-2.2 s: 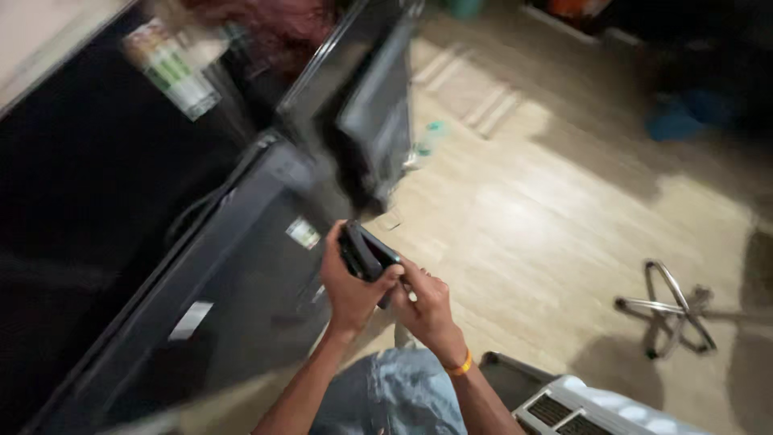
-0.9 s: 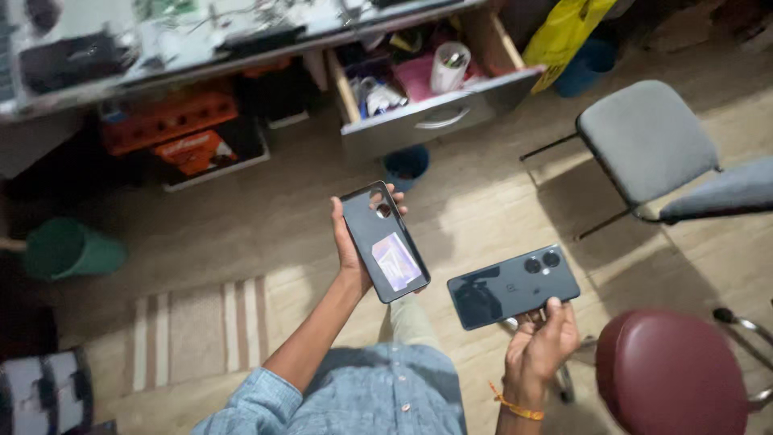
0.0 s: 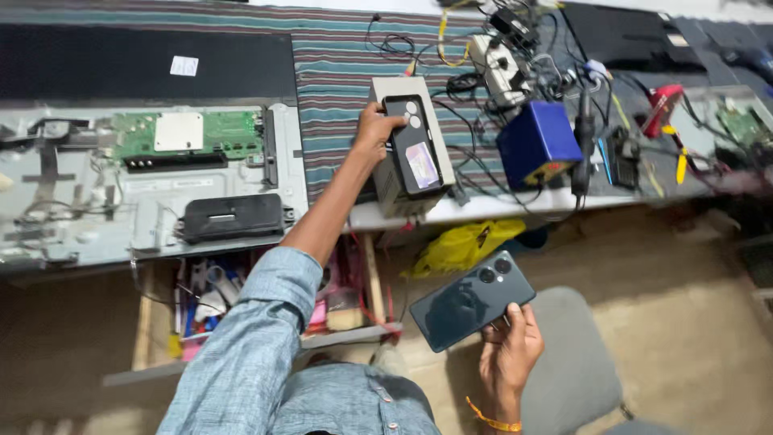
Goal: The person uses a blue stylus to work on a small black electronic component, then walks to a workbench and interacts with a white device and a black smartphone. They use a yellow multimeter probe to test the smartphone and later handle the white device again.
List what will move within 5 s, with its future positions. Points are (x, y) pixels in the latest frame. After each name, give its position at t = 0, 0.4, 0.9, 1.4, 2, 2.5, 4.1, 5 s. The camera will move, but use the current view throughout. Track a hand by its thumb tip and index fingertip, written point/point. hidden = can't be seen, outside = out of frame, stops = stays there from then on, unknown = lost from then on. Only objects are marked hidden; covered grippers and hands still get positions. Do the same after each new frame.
dark smartphone: (472, 301) (494, 240) (491, 260) (336, 299) (230, 402) (295, 325) (499, 306) (523, 306)
blue stylus tool: (605, 161) (605, 161) (605, 161) (605, 161) (605, 161) (605, 161) hidden (590, 267)
left hand: (408, 120)/(399, 105) (401, 97)/(372, 86) (323, 145)/(306, 134) (320, 287)/(306, 273) (188, 375)/(212, 348) (253, 289)/(296, 278) (457, 279)/(450, 280) (495, 278)/(480, 278)
right hand: (515, 306)/(511, 297) (530, 231)/(525, 226) (521, 247)/(514, 240) (343, 291)/(340, 278) (343, 280)/(341, 277) (386, 285)/(383, 280) (636, 186)/(629, 181) (549, 279)/(554, 271)

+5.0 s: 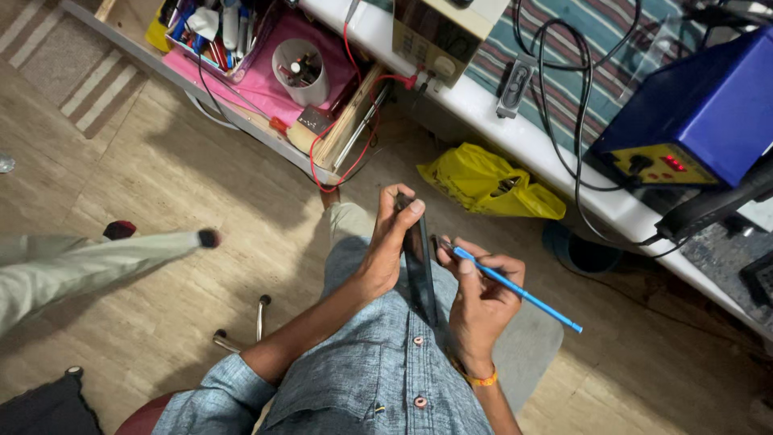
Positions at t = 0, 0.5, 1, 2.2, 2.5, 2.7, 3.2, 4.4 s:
dark smartphone: (418, 260) (420, 267) (414, 266) (416, 277) (414, 278) (413, 279) (397, 279) (441, 233)
blue stylus tool: (513, 288) (497, 315) (473, 334) (513, 301) (502, 279) (493, 270) (576, 314) (772, 220)
left hand: (416, 205)/(411, 195) (418, 215)/(411, 201) (418, 219)/(410, 205) (423, 226)/(416, 218) (422, 226)/(416, 219) (421, 225)/(415, 217) (387, 217)/(395, 208) (446, 161)/(467, 167)
right hand: (467, 260)/(485, 259) (447, 269)/(467, 277) (433, 277)/(449, 285) (453, 270)/(467, 273) (457, 264)/(472, 262) (458, 261)/(469, 258) (556, 273)/(555, 271) (517, 310)/(519, 308)

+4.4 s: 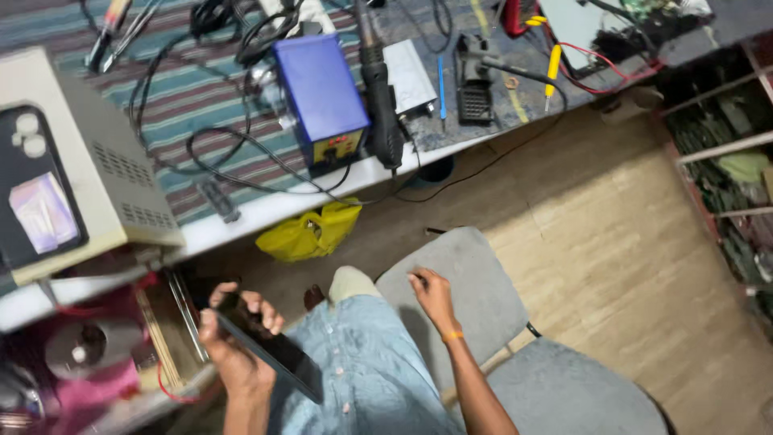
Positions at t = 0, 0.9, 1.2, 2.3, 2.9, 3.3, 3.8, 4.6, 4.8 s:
dark smartphone: (271, 347) (494, 126) (552, 62) (530, 65) (524, 69) (521, 70) (521, 65) (510, 85) (509, 86)
yellow probe tool: (552, 73) (556, 66) (659, 14) (606, 13) (596, 24) (582, 24) (581, 29) (587, 34) (579, 37)
left hand: (206, 317)/(235, 291) (481, 86)/(474, 78) (534, 10)/(514, 18) (517, 11)/(486, 26) (517, 18)/(485, 30) (512, 19)/(482, 33) (511, 14)/(483, 28) (490, 31)/(473, 44) (488, 30)/(472, 44)
right hand: (414, 277)/(414, 273) (545, 80)/(557, 77) (622, 25)/(625, 26) (564, 29)/(575, 17) (556, 34)/(568, 21) (547, 33)/(551, 27) stops

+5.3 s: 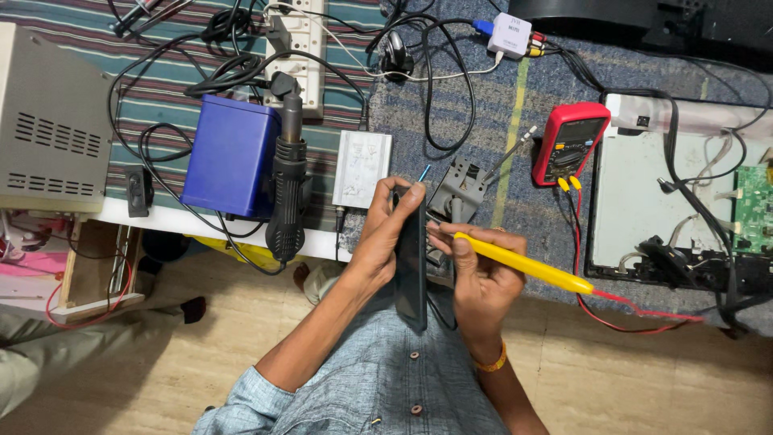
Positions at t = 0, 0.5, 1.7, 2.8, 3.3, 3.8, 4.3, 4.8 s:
dark smartphone: (411, 259) (368, 253) (256, 324) (234, 316) (211, 302) (187, 300) (185, 299) (198, 300)
yellow probe tool: (522, 262) (520, 237) (500, 242) stops
left hand: (414, 190)/(409, 186) (328, 177)/(389, 173) (204, 307)/(228, 261) (225, 291)/(230, 259) (176, 277)/(185, 259) (176, 278)/(176, 263) (157, 272)/(166, 266) (157, 274)/(169, 275)
right hand: (463, 237)/(477, 232) (510, 254)/(526, 252) (277, 326)/(296, 293) (235, 333)/(255, 301) (214, 307)/(241, 271) (172, 315)/(192, 281) (175, 309)/(201, 276) (191, 309)/(219, 277)

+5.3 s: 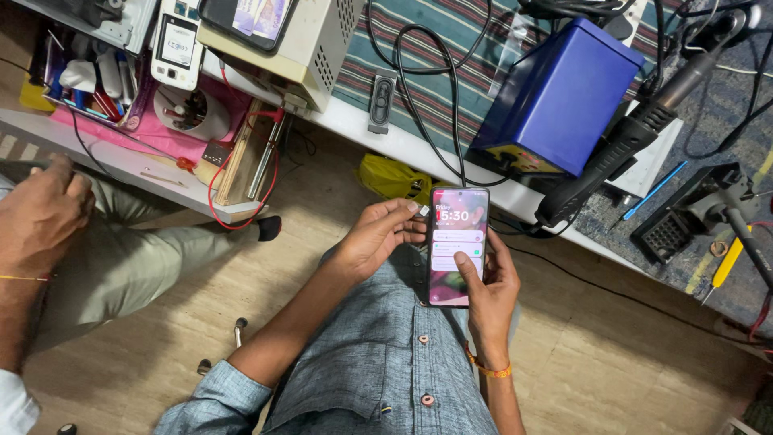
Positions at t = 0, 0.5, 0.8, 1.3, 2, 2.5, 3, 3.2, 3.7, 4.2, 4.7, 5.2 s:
dark smartphone: (458, 247) (455, 248) (455, 248) (491, 256) (534, 275) (474, 274) (429, 265) (351, 253) (300, 186) outside outside outside
black phone case: (250, 17) (250, 17) (250, 17) (250, 17) (250, 17) (250, 17) (250, 17) (250, 17) (250, 17) (250, 17) (266, 5) (275, 18)
tiny white SIM card: (424, 210) (418, 207) (410, 200) (550, 109) (562, 105) stops
left hand: (411, 205)/(419, 211) (418, 208)/(422, 212) (409, 199)/(420, 208) (546, 117)/(526, 126) (479, 187)/(507, 170) (413, 215)/(460, 177) (382, 198)/(427, 164) (323, 199)/(372, 189) (262, 135)/(269, 130) (303, 48)/outside (303, 47)/outside (246, 2)/outside
right hand: (458, 255)/(482, 228) (454, 255)/(478, 229) (454, 256)/(479, 229) (478, 260)/(505, 234) (497, 271)/(522, 240) (454, 261)/(471, 224) (430, 249)/(442, 211) (382, 240)/(386, 207) (366, 152)/(395, 106) outside outside (289, 11)/outside

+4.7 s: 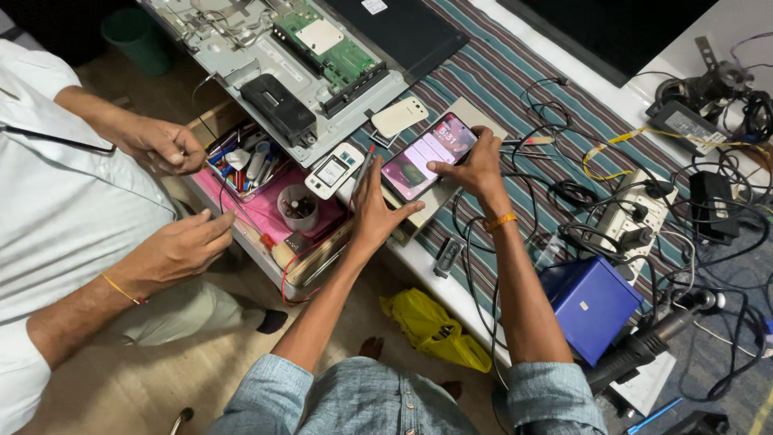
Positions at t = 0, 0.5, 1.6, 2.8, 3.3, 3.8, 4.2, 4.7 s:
dark smartphone: (429, 156) (415, 172) (340, 252) (249, 241) (210, 254) stops
black phone case: (417, 179) (410, 184) (355, 233) (265, 227) (175, 164) hidden hidden hidden
small white phone: (333, 170) (333, 170) (333, 170) (333, 170) (334, 168) (312, 186) (382, 297) (479, 284)
left hand: (421, 204)/(376, 154) (400, 171)/(388, 161) (339, 234)/(338, 222) (298, 327)/(312, 326) (326, 177)/(307, 175) (288, 204)/(289, 199) (347, 306)/(352, 302) (457, 305)/(452, 301)
right hand: (430, 165)/(477, 130) (418, 182)/(451, 135) (357, 194)/(351, 177) (280, 249)/(275, 235) (396, 285)/(387, 282) (427, 305)/(417, 301) (457, 326)/(451, 319) (480, 298)/(487, 289)

